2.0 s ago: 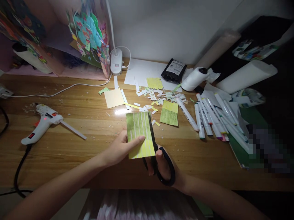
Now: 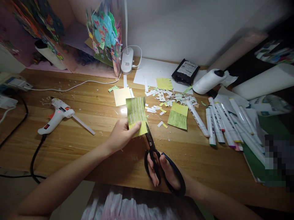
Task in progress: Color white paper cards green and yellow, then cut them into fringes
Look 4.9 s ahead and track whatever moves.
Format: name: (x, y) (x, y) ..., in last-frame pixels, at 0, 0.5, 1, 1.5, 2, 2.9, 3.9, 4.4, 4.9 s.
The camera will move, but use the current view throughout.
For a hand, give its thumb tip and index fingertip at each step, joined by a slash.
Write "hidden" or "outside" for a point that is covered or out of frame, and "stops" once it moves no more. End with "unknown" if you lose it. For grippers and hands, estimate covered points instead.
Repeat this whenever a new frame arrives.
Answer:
black scissors: (154, 150) (155, 151) (155, 151) (157, 151) (156, 153) (159, 155) (163, 155) (164, 154) (156, 152)
green and yellow paper card with white stripes: (136, 117) (135, 116) (138, 119) (141, 123) (139, 126) (145, 133) (148, 139) (149, 140) (133, 111)
left hand: (142, 122)/(139, 130) (144, 121)/(143, 125) (146, 124)/(145, 129) (149, 129)/(150, 132) (142, 125)/(141, 138) (148, 131)/(148, 142) (154, 137)/(153, 145) (153, 137)/(155, 147) (137, 119)/(132, 128)
right hand: (161, 156)/(150, 168) (160, 159)/(151, 167) (159, 156)/(152, 166) (159, 155)/(149, 164) (163, 159)/(149, 168) (163, 160)/(152, 171) (168, 159)/(158, 178) (168, 157)/(156, 172) (169, 165)/(147, 169)

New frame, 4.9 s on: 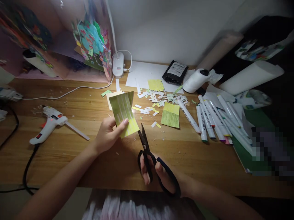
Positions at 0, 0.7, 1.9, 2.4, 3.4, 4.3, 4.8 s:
black scissors: (148, 153) (148, 153) (149, 154) (149, 152) (151, 153) (154, 154) (155, 153)
green and yellow paper card with white stripes: (124, 114) (129, 118) (128, 118) (133, 123) (136, 128) (141, 137) (142, 140)
left hand: (128, 122)/(125, 131) (132, 124)/(126, 135) (132, 123)/(130, 132) (138, 127)/(133, 137) (136, 127)/(132, 141) (139, 131)/(133, 144) (141, 133)/(134, 148)
right hand: (159, 164)/(142, 170) (155, 162)/(141, 171) (152, 162)/(146, 170) (154, 159)/(145, 169) (152, 160)/(146, 167) (155, 159)/(148, 172) (154, 158)/(147, 170)

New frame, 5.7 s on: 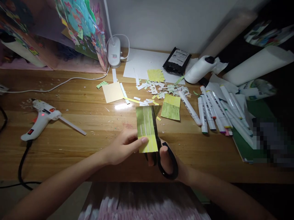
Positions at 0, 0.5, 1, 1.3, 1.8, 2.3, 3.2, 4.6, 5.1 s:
black scissors: (158, 142) (149, 145) (147, 146) (148, 149) (149, 148) (147, 148) (150, 147) (151, 149) (151, 148)
green and yellow paper card with white stripes: (146, 129) (125, 104) (131, 109) (129, 109) (134, 113) (130, 115) (137, 122) (141, 137) (141, 136)
left hand: (146, 137)/(142, 149) (128, 115)/(121, 126) (133, 121)/(129, 131) (132, 120)/(128, 131) (137, 123)/(133, 135) (129, 117)/(126, 131) (136, 122)/(132, 136) (132, 120)/(127, 136) (133, 120)/(128, 134)
right hand: (164, 148)/(150, 162) (161, 153)/(144, 164) (157, 157)/(143, 166) (153, 161)/(146, 164) (155, 156)/(144, 163) (152, 157)/(145, 163) (154, 153)/(145, 162) (154, 158)/(144, 165) (151, 157)/(143, 161)

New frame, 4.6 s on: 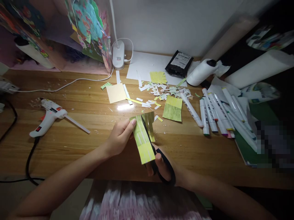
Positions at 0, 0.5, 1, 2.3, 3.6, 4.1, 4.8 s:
black scissors: (153, 148) (153, 148) (155, 141) (151, 147) (149, 145) (150, 145) (146, 133)
green and yellow paper card with white stripes: (143, 136) (144, 136) (141, 117) (133, 110) (140, 115) (141, 116) (135, 112)
left hand: (135, 120)/(130, 135) (136, 119)/(131, 134) (139, 121)/(132, 131) (132, 116)/(126, 126) (138, 120)/(133, 130) (139, 121)/(133, 131) (128, 110)/(124, 122)
right hand: (156, 156)/(146, 164) (153, 155)/(145, 160) (166, 149)/(149, 159) (159, 155)/(150, 164) (160, 151)/(143, 161) (154, 150)/(146, 160) (152, 134)/(144, 151)

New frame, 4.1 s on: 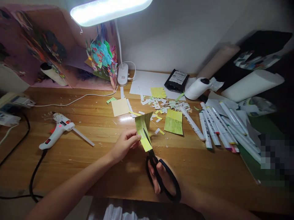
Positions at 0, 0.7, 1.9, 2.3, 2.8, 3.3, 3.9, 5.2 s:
black scissors: (153, 159) (148, 147) (151, 149) (151, 149) (152, 148) (149, 155) (147, 156) (150, 157)
green and yellow paper card with white stripes: (144, 130) (138, 126) (143, 132) (144, 134) (145, 134) (129, 116) (131, 118) (135, 120)
left hand: (142, 135)/(136, 145) (132, 124)/(128, 135) (138, 129)/(132, 141) (140, 131)/(133, 143) (145, 138)/(139, 148) (128, 123)/(123, 130) (132, 126)/(125, 134) (135, 127)/(131, 136)
right hand: (157, 165)/(149, 175) (154, 148)/(147, 165) (148, 151)/(145, 166) (149, 152)/(146, 169) (154, 153)/(143, 160) (157, 161)/(147, 174) (153, 161)/(146, 174) (152, 163)/(149, 172)

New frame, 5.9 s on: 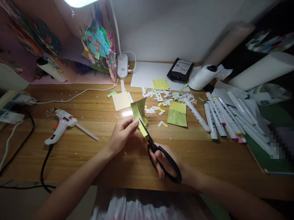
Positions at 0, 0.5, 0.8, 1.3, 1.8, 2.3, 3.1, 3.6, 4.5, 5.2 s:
black scissors: (153, 147) (153, 148) (153, 148) (154, 148) (154, 150) (155, 150) (153, 152) (198, 107) (193, 104) (197, 104)
green and yellow paper card with white stripes: (139, 115) (142, 121) (142, 120) (145, 125) (144, 126) (147, 129) (142, 124) (124, 103) (124, 102) (121, 102)
green and yellow paper card: (177, 114) (177, 114) (177, 114) (177, 114) (177, 114) (177, 114) (177, 114) (178, 113) (180, 108) (179, 105)
left hand: (140, 120)/(136, 132) (138, 120)/(135, 129) (137, 120)/(137, 128) (142, 124)/(138, 134) (137, 119)/(134, 129) (139, 121)/(138, 130) (130, 117)/(127, 126) (112, 102)/(109, 101) (124, 110)/(124, 109) (130, 116)/(128, 105)
right hand: (155, 153)/(153, 162) (164, 154)/(152, 165) (156, 153)/(153, 163) (157, 151)/(152, 162) (158, 157)/(152, 164) (156, 158)/(153, 163) (165, 164)/(153, 167) (182, 109)/(191, 112) (185, 111)/(192, 110) (182, 108)/(192, 110)

